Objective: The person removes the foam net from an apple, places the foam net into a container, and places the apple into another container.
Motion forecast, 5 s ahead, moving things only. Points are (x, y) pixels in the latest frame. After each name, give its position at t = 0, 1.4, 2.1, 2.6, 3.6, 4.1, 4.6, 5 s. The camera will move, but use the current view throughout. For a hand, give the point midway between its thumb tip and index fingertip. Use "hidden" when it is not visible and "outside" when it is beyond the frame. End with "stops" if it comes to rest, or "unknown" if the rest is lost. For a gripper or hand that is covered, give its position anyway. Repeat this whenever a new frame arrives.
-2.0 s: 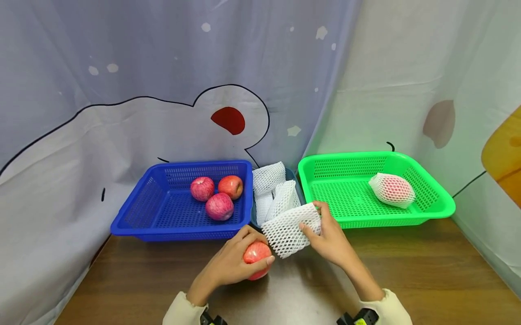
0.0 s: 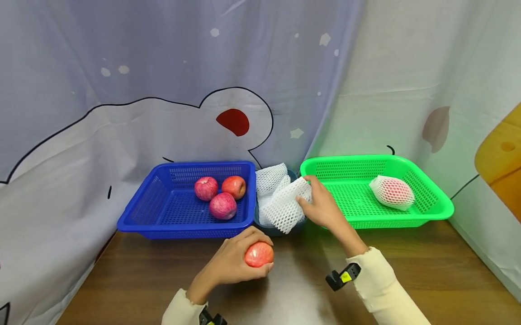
orange-red apple: (259, 256) (257, 251) (246, 242) (234, 234) (224, 217) (216, 211) (208, 209) (203, 200)
white foam net: (287, 205) (273, 196) (271, 206) (270, 209) (273, 210) (277, 209) (277, 205) (278, 203)
left hand: (272, 255) (270, 248) (259, 238) (249, 230) (236, 214) (230, 209) (220, 207) (215, 198)
right hand: (300, 187) (289, 180) (279, 186) (273, 191) (276, 203) (281, 208) (282, 211) (283, 215)

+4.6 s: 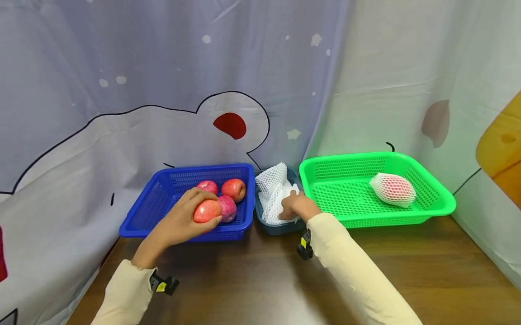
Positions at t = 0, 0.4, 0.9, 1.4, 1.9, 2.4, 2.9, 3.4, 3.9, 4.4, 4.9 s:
orange-red apple: (207, 212) (203, 203) (201, 200) (203, 199) (200, 196) (200, 196) (199, 197) (198, 202) (199, 207) (202, 210) (192, 207)
left hand: (219, 210) (214, 201) (212, 200) (214, 198) (213, 192) (212, 193) (212, 196) (213, 203) (212, 207) (209, 209) (199, 209)

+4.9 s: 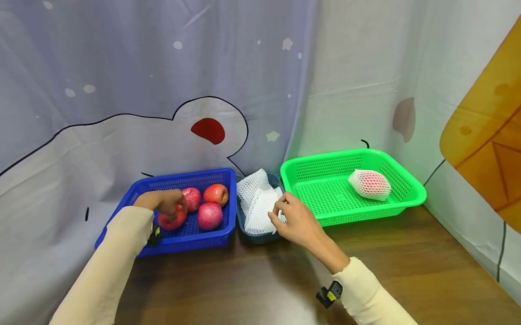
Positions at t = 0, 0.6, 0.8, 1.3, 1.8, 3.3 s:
orange-red apple: (172, 216) (166, 214) (160, 215) (143, 230) stops
left hand: (181, 217) (175, 211) (172, 209) (171, 212) (178, 207) (205, 207)
right hand: (273, 217) (277, 217) (278, 213) (300, 191) (325, 171) (351, 168)

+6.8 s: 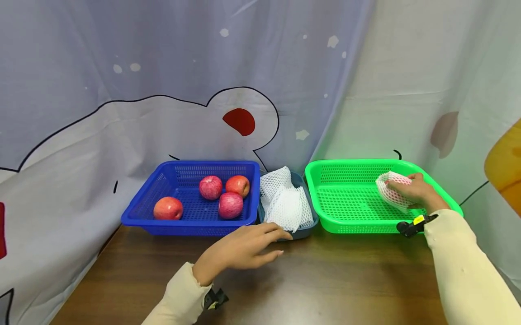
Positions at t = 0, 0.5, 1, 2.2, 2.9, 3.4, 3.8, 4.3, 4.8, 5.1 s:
pinkish-red apple: (396, 189) (390, 184) (379, 178) (359, 188) (341, 207) (327, 229) (319, 242) (314, 252) (315, 257) (314, 257)
white foam net: (393, 189) (387, 184) (376, 178) (356, 188) (339, 207) (324, 229) (315, 242) (311, 251) (313, 256) (312, 257)
left hand: (286, 245) (285, 249) (284, 254) (283, 253) (282, 258) (285, 263) (286, 265) (288, 263) (292, 263) (294, 262)
right hand: (396, 180) (388, 174) (378, 169) (357, 182) (339, 201) (322, 221) (313, 232) (308, 249) (310, 254) (310, 255)

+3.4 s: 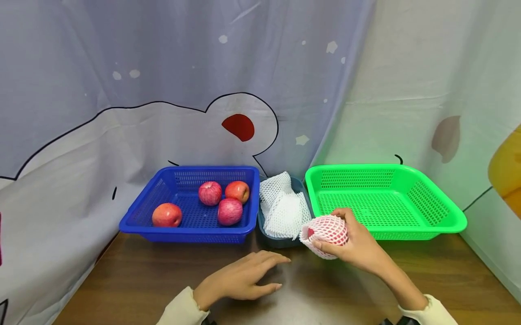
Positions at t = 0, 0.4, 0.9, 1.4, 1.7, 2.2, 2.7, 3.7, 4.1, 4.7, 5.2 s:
pinkish-red apple: (327, 236) (319, 249) (315, 259) (316, 264) (315, 265) (312, 267) (310, 268) (306, 269) (302, 270) (297, 272) (293, 276)
white foam net: (325, 236) (316, 249) (312, 258) (313, 263) (313, 265) (313, 268) (313, 269) (313, 270) (311, 271) stops
left hand: (285, 270) (286, 273) (288, 271) (292, 270) (294, 269) (293, 269) (293, 264) (294, 265) (293, 266) (295, 270) (297, 275)
right hand: (323, 228) (314, 239) (308, 256) (310, 261) (310, 263) (310, 263) (312, 263) (315, 265) (314, 265) (314, 269) (312, 272)

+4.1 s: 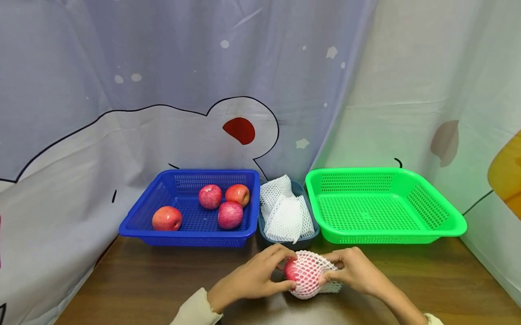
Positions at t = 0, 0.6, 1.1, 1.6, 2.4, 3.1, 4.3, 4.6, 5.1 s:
pinkish-red apple: (303, 274) (298, 276) (294, 280) (293, 284) (291, 285) (284, 289) (282, 286) stops
white foam net: (312, 274) (311, 275) (310, 277) (309, 277) (315, 278) (325, 277) (315, 233) (312, 228) (304, 220)
left hand: (294, 270) (296, 273) (298, 279) (298, 282) (298, 285) (289, 291) stops
right hand: (315, 269) (315, 272) (313, 275) (310, 276) (318, 272) (326, 262) (323, 220) (318, 215) (312, 209)

